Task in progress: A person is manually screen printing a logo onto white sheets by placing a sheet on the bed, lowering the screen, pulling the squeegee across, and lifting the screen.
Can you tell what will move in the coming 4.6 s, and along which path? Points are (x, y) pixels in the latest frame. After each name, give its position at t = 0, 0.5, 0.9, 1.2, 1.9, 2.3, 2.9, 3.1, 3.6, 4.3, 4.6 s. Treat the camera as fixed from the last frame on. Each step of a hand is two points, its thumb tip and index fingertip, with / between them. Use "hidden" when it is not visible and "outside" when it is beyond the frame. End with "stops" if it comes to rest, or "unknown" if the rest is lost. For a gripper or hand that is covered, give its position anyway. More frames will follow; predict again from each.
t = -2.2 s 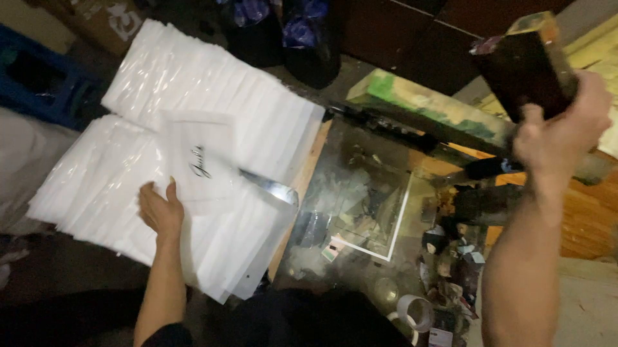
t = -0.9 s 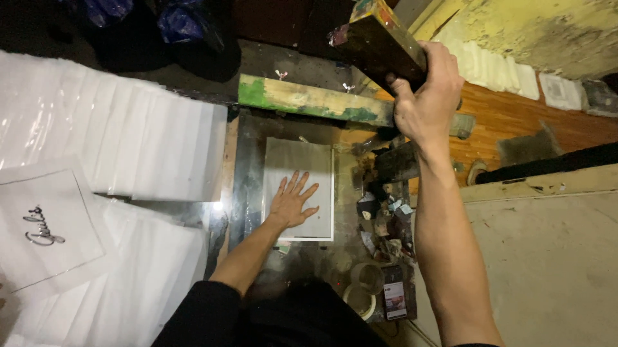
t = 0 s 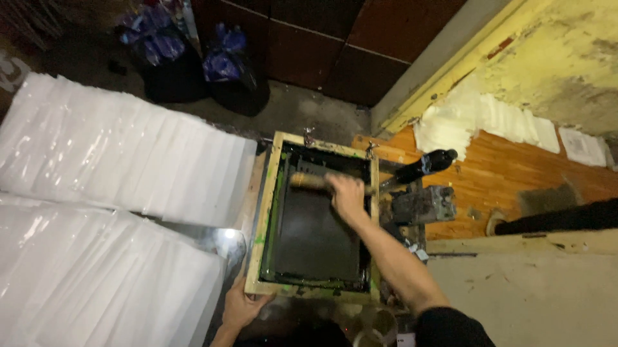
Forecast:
wooden squeegee: (330, 185) (323, 245) (322, 247) (319, 268) (339, 252) (413, 149) (419, 103) (421, 109) (414, 111) (407, 119) (352, 249)
wooden screen printing frame: (317, 217) (317, 215) (317, 215) (317, 212) (327, 214) (367, 173) (383, 152) (385, 156) (377, 156) (373, 161) (335, 206)
white translucent sheet: hidden hidden hidden hidden hidden (325, 246) (149, 229) (123, 231) (151, 218) hidden hidden
left hand: (274, 293)/(260, 277) (273, 291)/(257, 282) (274, 291)/(252, 287) (272, 291)/(249, 291) (278, 285)/(264, 275) (283, 232)/(275, 229) (106, 249)/(90, 254) (196, 221)/(161, 195) (335, 258)/(330, 236) (339, 257)/(336, 235) (291, 276)/(259, 252)
right hand: (340, 189)/(327, 176) (335, 252)/(317, 239) (322, 261)/(323, 237) (317, 276)/(318, 258) (339, 258)/(337, 242) (418, 177)/(423, 142) (428, 128)/(444, 101) (429, 134)/(444, 106) (422, 133)/(438, 109) (416, 147)/(429, 121) (365, 259)/(358, 237)

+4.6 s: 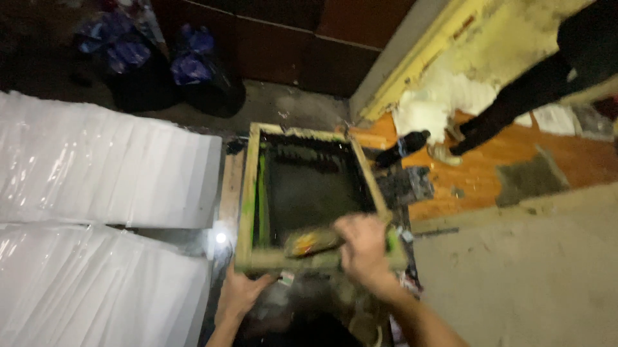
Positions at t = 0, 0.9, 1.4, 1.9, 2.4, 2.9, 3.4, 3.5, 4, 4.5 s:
wooden squeegee: (333, 238) (310, 247) (313, 263) (305, 175) (307, 231) (310, 224) (372, 132) (371, 122) (384, 89) (392, 73)
wooden screen printing frame: (314, 198) (302, 205) (300, 204) (300, 209) (300, 204) (302, 209) (332, 157) (335, 152) (344, 133) (351, 123)
white translucent sheet: hidden hidden hidden hidden hidden hidden (302, 219) (302, 217) (108, 219) (68, 214)
left hand: (277, 271)/(244, 252) (264, 289)/(249, 277) (264, 287)/(250, 278) (263, 289)/(241, 269) (258, 291)/(236, 280) (268, 288)/(249, 287) (266, 241)/(260, 243) (268, 248)/(265, 253) (74, 276)/(63, 287) (217, 316)/(218, 292)
right hand: (347, 246)/(338, 225) (321, 255)/(311, 233) (321, 265)/(312, 255) (302, 191)/(306, 170) (306, 239)/(305, 226) (310, 234)/(304, 214) (386, 158)/(390, 131) (388, 146)/(391, 118) (395, 111)/(407, 109) (409, 111)/(405, 101)

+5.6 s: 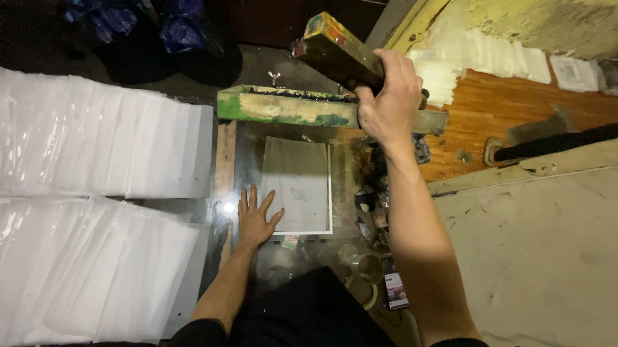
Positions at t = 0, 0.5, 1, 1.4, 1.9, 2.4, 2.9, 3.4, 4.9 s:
wooden squeegee: (352, 60) (351, 62) (349, 63) (352, 65) (315, 194) (301, 148) (306, 218) (301, 131) (360, 54)
wooden screen printing frame: (326, 108) (329, 112) (329, 113) (330, 116) (298, 176) (297, 178) (296, 173) (296, 176) (339, 106)
white translucent sheet: (296, 185) (296, 185) (297, 187) (297, 191) hidden hidden hidden hidden (80, 246)
left hand: (281, 212)/(273, 191) (285, 213)/(273, 191) (285, 217)/(274, 192) (279, 216)/(260, 189) (264, 257)/(248, 236) (261, 256)/(254, 244) (260, 254)/(240, 258) (257, 254)/(243, 256) outside
right hand: (361, 90)/(373, 57) (360, 86)/(370, 62) (358, 87)/(370, 63) (365, 90)/(374, 59) (319, 197)/(314, 183) (302, 164)/(299, 139) (305, 230)/(303, 209) (300, 145)/(298, 124) (368, 81)/(379, 48)

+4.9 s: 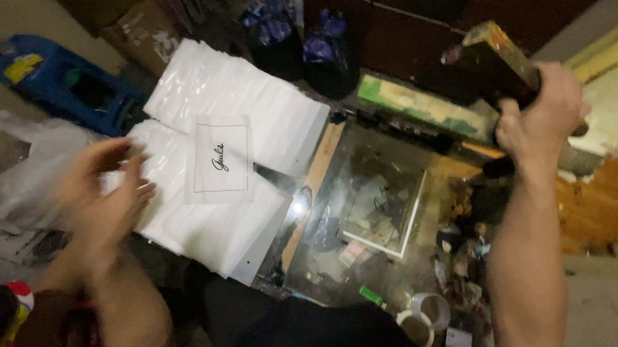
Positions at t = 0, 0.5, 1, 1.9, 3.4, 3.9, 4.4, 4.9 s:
wooden squeegee: (507, 73) (546, 110) (534, 95) (509, 67) (495, 81) (405, 186) (402, 166) (385, 216)
wooden screen printing frame: (464, 120) (480, 128) (475, 124) (464, 115) (452, 118) (389, 186) (385, 183) (385, 181)
white translucent sheet: hidden hidden (324, 189) (405, 172) (404, 177) hidden hidden hidden
left hand: (152, 169)/(154, 160) (160, 175)/(165, 173) (264, 199)/(265, 183) (370, 171)/(365, 159) (424, 174)/(391, 167) (335, 239)/(323, 235) (328, 241)/(312, 239) (330, 237)/(310, 230)
right hand: (507, 102)/(532, 71) (513, 100)/(547, 84) unknown

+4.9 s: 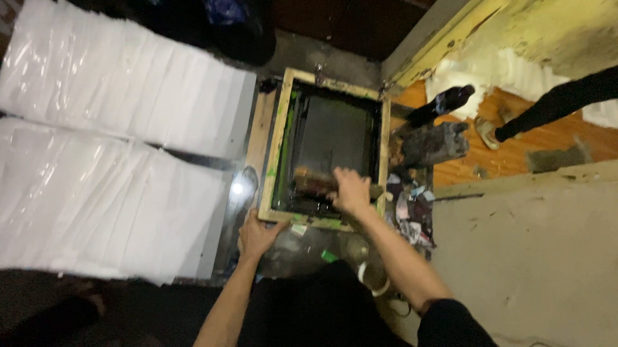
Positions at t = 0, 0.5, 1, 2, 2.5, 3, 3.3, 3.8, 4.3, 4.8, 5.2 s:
wooden squeegee: (334, 187) (332, 159) (347, 165) (443, 17) (443, 25) (436, 28) (438, 28) (347, 171) (336, 161) (329, 206) (336, 103)
wooden screen printing frame: (328, 152) (327, 152) (334, 151) (396, 71) (403, 76) (385, 79) (388, 80) (331, 148) (328, 153) (328, 149) (327, 155)
white translucent sheet: hidden hidden hidden (168, 132) (124, 120) (124, 120) hidden hidden hidden hidden hidden
white translucent sheet: hidden hidden hidden hidden (262, 219) (326, 161) (327, 162) hidden hidden hidden hidden
left hand: (286, 220)/(263, 218) (284, 222)/(261, 223) (291, 213)/(272, 213) (120, 200)/(113, 210) (262, 240)/(266, 221) (335, 181)/(330, 161) (335, 181)/(331, 161) (289, 218)/(264, 198) (284, 224)/(263, 226) (286, 220)/(261, 220) (282, 222)/(253, 212)
right hand: (332, 199)/(334, 179) (330, 166)/(330, 148) (350, 170)/(348, 154) (448, 55)/(470, 25) (448, 52)/(470, 27) (442, 64)/(457, 34) (442, 63)/(461, 33) (350, 178)/(348, 162) (339, 168)/(335, 150) (326, 212)/(327, 196) (332, 118)/(336, 98)

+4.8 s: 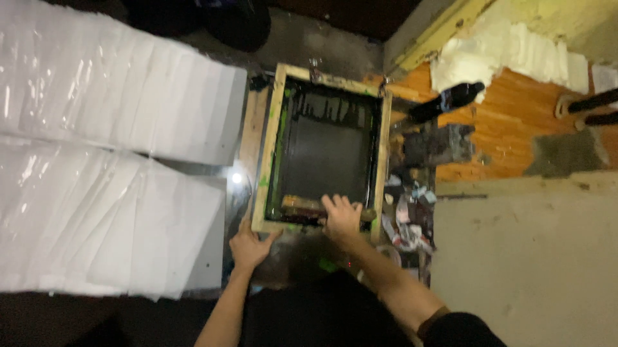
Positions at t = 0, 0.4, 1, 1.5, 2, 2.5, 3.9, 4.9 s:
wooden squeegee: (326, 211) (334, 101) (409, 120) (450, 43) (454, 35) (439, 42) (348, 134) (331, 172)
wooden screen printing frame: (325, 152) (325, 157) (363, 124) (395, 97) (406, 86) (386, 93) (326, 152) (327, 151)
white translucent sheet: hidden hidden (329, 178) (254, 179) (93, 162) (93, 162) hidden hidden
white translucent sheet: hidden hidden hidden hidden (204, 229) (316, 165) hidden hidden
left hand: (282, 229)/(257, 227) (278, 228)/(249, 217) (282, 167)/(283, 166) (206, 213)/(205, 214) (236, 256)/(237, 232) (345, 192)/(346, 172) (281, 228)/(260, 215) (276, 230)/(257, 224)
right hand: (323, 218)/(325, 201) (330, 117)/(334, 96) (419, 146)/(428, 117) (451, 76)/(472, 36) (457, 68)/(487, 23) (445, 75)/(469, 38) (347, 145)/(347, 129) (329, 180)/(329, 162)

